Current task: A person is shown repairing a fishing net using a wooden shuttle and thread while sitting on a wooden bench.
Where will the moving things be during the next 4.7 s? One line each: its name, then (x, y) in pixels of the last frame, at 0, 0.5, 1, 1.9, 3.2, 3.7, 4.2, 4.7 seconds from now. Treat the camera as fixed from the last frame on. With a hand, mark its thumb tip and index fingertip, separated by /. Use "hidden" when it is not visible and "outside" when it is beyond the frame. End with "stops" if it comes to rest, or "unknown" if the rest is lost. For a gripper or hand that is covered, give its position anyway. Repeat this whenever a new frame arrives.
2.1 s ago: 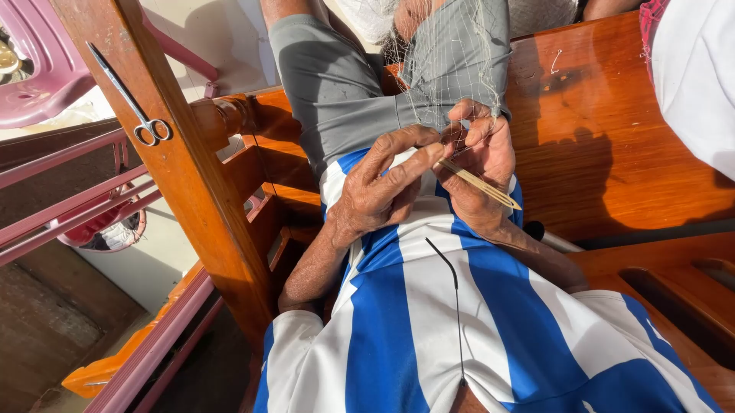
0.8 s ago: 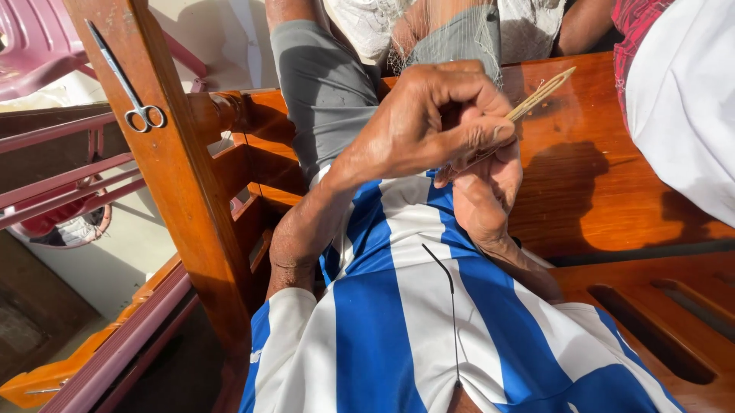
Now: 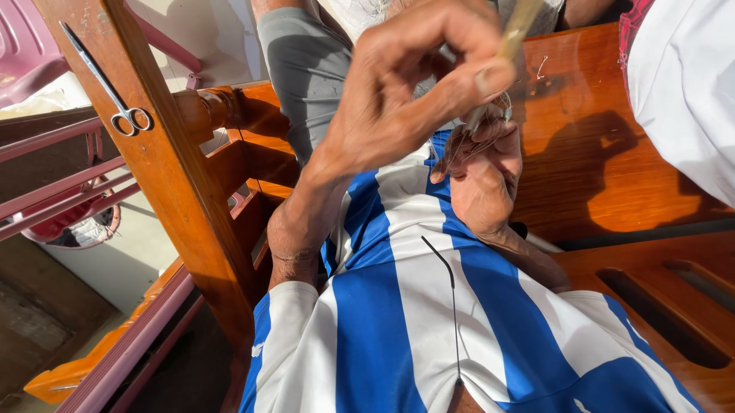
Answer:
wooden netting shuttle: (509, 48) (347, 148) (383, 134) (375, 135) (401, 119) (411, 111) (398, 136) hidden
fine mesh fishing net: (488, 109) (450, 67) (434, 62) (447, 70) (450, 73) (448, 74) (451, 69) (463, 53)
left hand: (506, 69)/(493, 83) (357, 166)/(358, 165) (388, 144)/(387, 148) (381, 145)/(394, 129) (448, 130)/(452, 129) (471, 127)/(470, 126) (448, 152)/(446, 149) (463, 157)/(459, 159)
right hand: (472, 153)/(475, 141) (476, 145)/(477, 147) (461, 123)/(462, 126) (451, 150)/(474, 144) (453, 170)/(489, 168) (451, 170)/(484, 171) (462, 163)/(494, 161) (467, 150)/(498, 161)

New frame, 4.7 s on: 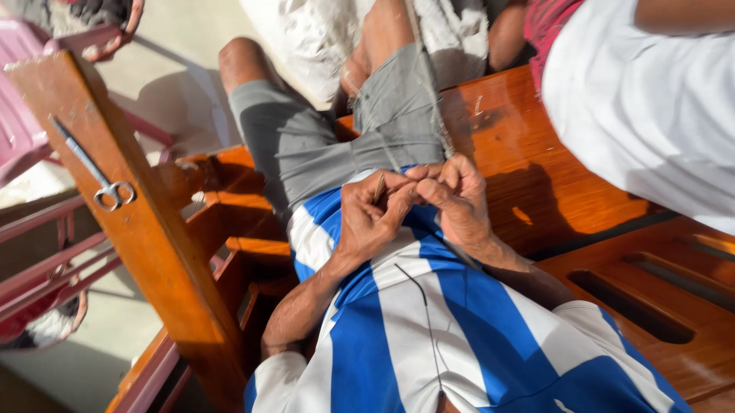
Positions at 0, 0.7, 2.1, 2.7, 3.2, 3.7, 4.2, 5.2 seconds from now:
wooden netting shuttle: hidden hidden (363, 211) (371, 194) (375, 193) (380, 193) (402, 191) (373, 205)
fine mesh fishing net: (404, 103) (410, 99) (406, 96) (401, 100) (398, 100) (397, 102) (397, 97) (376, 73)
left hand: (419, 186)/(416, 188) (415, 182)/(409, 190) (354, 206)/(403, 192) (374, 197)/(377, 187) (360, 191)/(368, 193) (370, 194)/(375, 202) (402, 188)/(407, 168) (369, 208)/(368, 195)
right hand: (424, 181)/(453, 187) (427, 172)/(459, 163) (445, 178)/(458, 162) (444, 176)/(452, 167) (444, 169)/(447, 166) (451, 169)/(449, 174) (456, 160)/(451, 165) (436, 137)/(422, 141)

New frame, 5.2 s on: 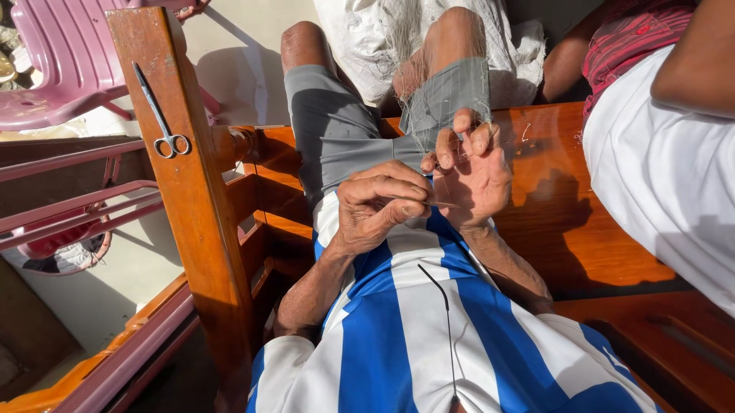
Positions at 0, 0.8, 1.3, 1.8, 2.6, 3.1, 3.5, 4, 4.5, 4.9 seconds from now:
wooden netting shuttle: (425, 203) (383, 220) (426, 235) (430, 209) (432, 206) (427, 191) (431, 188) (430, 187) (434, 181) (429, 185)
fine mesh fishing net: (450, 78) (448, 86) (441, 82) (446, 78) (452, 92) (444, 93) (444, 94) (442, 97) (440, 102) (442, 105)
left hand: (421, 206)/(422, 193) (390, 225)/(381, 224) (418, 227)/(423, 217) (424, 230)/(433, 221) (432, 219)/(435, 224) (426, 202)/(426, 215) (430, 198)/(433, 208) (427, 196)/(435, 198) (428, 191)/(426, 165) (428, 191)/(438, 181)
right hand: (496, 151)/(479, 153) (451, 184)/(484, 167) (422, 172)/(469, 158) (479, 149)/(479, 149) (498, 168)/(485, 164) (495, 178)/(481, 166) (514, 179)/(484, 164) (478, 168)/(485, 163) (453, 193)/(485, 172) (459, 199)/(490, 177)

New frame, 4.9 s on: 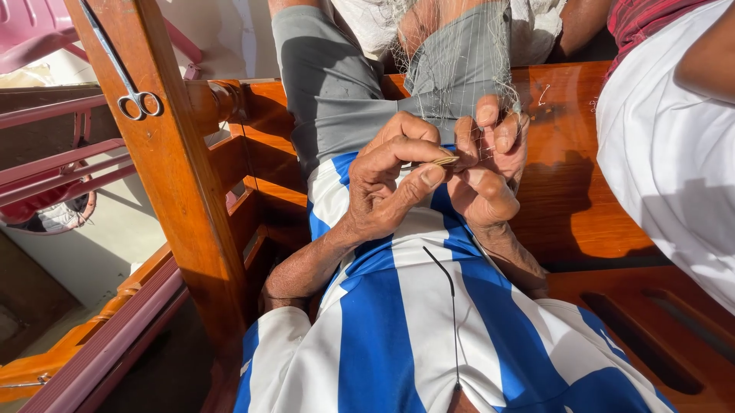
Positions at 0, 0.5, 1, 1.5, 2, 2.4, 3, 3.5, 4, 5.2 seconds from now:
wooden netting shuttle: (440, 162) (411, 233) (385, 164) (413, 240) (410, 259) (433, 277) (455, 269) (413, 270) (412, 256) (446, 228)
fine mesh fishing net: (457, 60) (462, 68) (466, 70) (466, 71) (477, 62) (471, 63) (460, 69) (464, 62) (458, 56) (452, 58)
left hand: (438, 169)/(451, 157) (401, 240)/(420, 240) (384, 171)/(394, 166) (437, 241)/(440, 237) (444, 265)/(449, 262) (467, 283)/(483, 276) (484, 273)/(490, 268) (440, 279)/(440, 282) (436, 266)/(433, 268) (453, 228)/(466, 222)
right hand: (469, 173)/(506, 148) (480, 164)/(499, 151) (470, 168)/(506, 153) (472, 168)/(506, 152) (472, 169)/(505, 156) (464, 173)/(494, 160) (421, 179)/(472, 163) (481, 155)/(500, 142) (475, 133)/(495, 137) (454, 128)/(472, 149)

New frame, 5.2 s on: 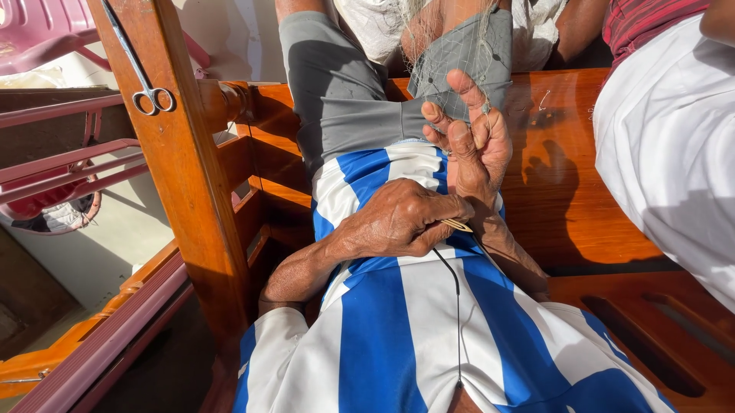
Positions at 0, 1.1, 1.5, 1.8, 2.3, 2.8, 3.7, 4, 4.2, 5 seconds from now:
wooden netting shuttle: (450, 223) (405, 143) (419, 152) (418, 147) (426, 153) (445, 158) (380, 154) (392, 212) (385, 239) (385, 237)
left hand: (456, 222)/(470, 217) (396, 140)/(402, 147) (416, 142)/(402, 156) (413, 137)/(400, 151) (426, 141)/(412, 154) (441, 162)/(460, 143) (377, 160)/(389, 158) (420, 215)/(429, 207) (413, 247)/(424, 243) (393, 239)/(414, 240)
right hand: (458, 125)/(475, 146) (448, 162)/(490, 149) (445, 168)/(495, 145) (445, 169)/(493, 149) (445, 168)/(490, 148) (445, 158)/(492, 147) (500, 177)/(508, 159) (502, 173)/(509, 157) (500, 174)/(509, 157) (505, 141)/(518, 129)

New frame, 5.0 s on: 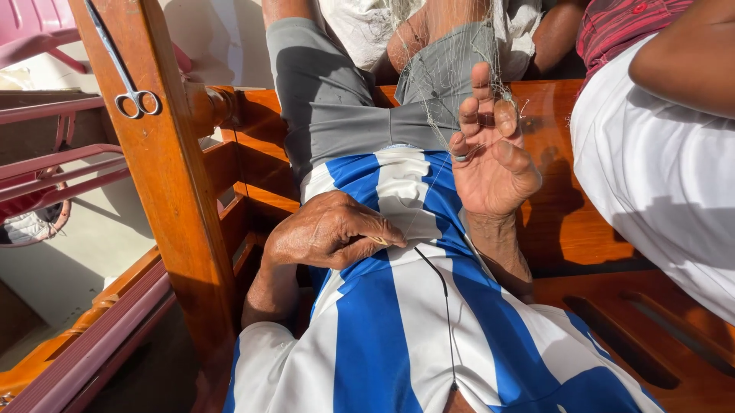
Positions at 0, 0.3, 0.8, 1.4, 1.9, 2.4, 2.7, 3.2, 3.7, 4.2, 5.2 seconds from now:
wooden netting shuttle: (378, 241) (383, 250) (442, 224) (433, 194) (431, 169) (429, 143) (431, 148) (412, 140) hidden hidden hidden
left hand: (386, 242)/(407, 243) (390, 250)/(413, 254) (455, 228)/(479, 229) (448, 201)/(449, 190) (422, 145)/(431, 142) (410, 148)/(422, 141) (416, 145)/(426, 146) (453, 146)/(471, 129) (360, 190)/(352, 183) (422, 190)/(428, 183) (407, 190)/(407, 189)
right hand: (492, 146)/(505, 135) (486, 157)/(515, 141) (455, 144)/(487, 130) (489, 127)/(484, 141) (494, 133)/(490, 144) (475, 138)/(475, 148) (476, 134)/(478, 148) (481, 130)/(475, 140) (464, 154)/(488, 153) (460, 150)/(488, 155) (451, 151)/(480, 158)

